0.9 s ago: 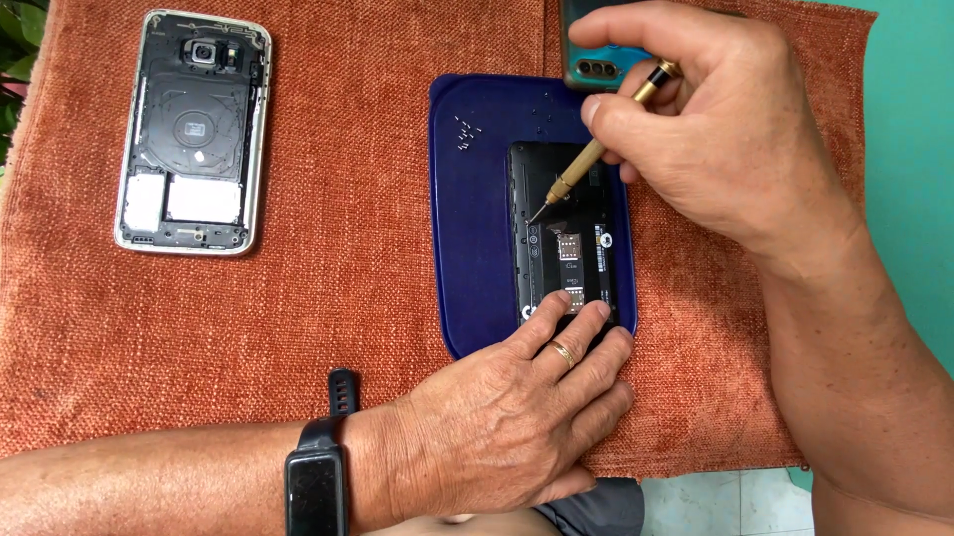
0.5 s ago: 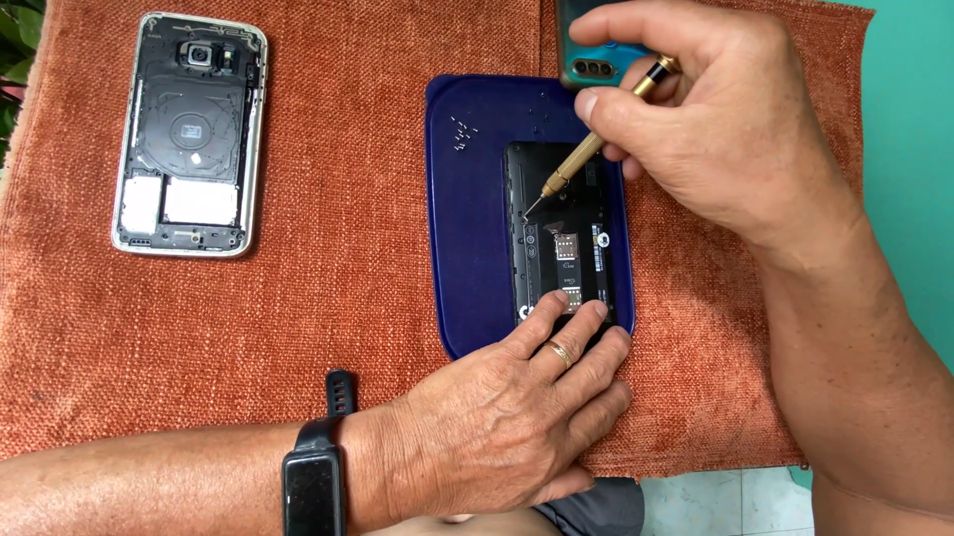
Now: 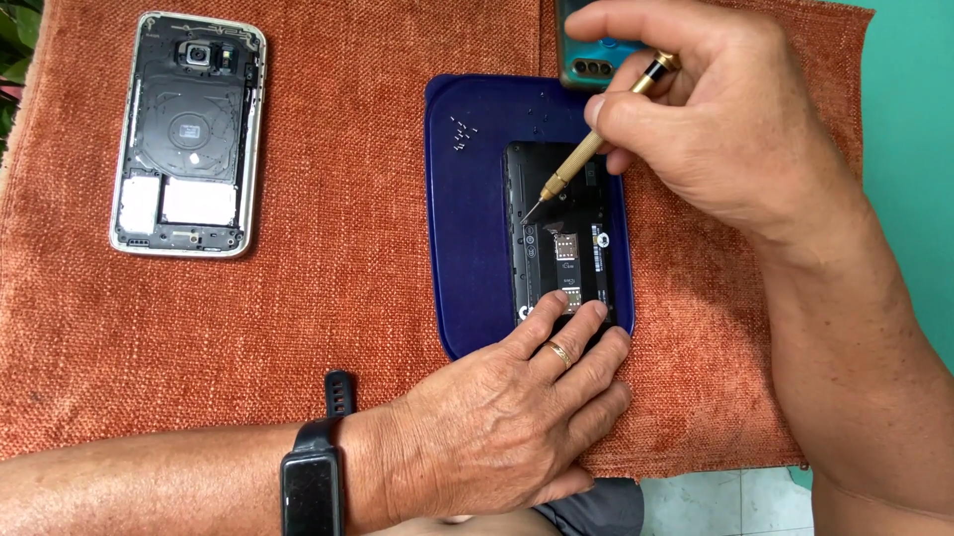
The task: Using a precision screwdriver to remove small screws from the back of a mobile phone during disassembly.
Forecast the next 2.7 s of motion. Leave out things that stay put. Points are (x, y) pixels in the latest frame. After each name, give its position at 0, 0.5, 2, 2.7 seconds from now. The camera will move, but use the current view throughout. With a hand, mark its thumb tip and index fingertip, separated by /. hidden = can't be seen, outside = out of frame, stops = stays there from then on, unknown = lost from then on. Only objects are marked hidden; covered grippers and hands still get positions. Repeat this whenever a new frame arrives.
gold precision screwdriver: (590, 143) (588, 145) (604, 148) (572, 99)
left hand: (600, 484)/(626, 383) (602, 484)/(625, 384) (599, 484)/(627, 384) (623, 418)/(592, 393)
right hand: (593, 104)/(567, 34) (590, 108)/(563, 35) (605, 93)/(586, 20) (578, 55)/outside

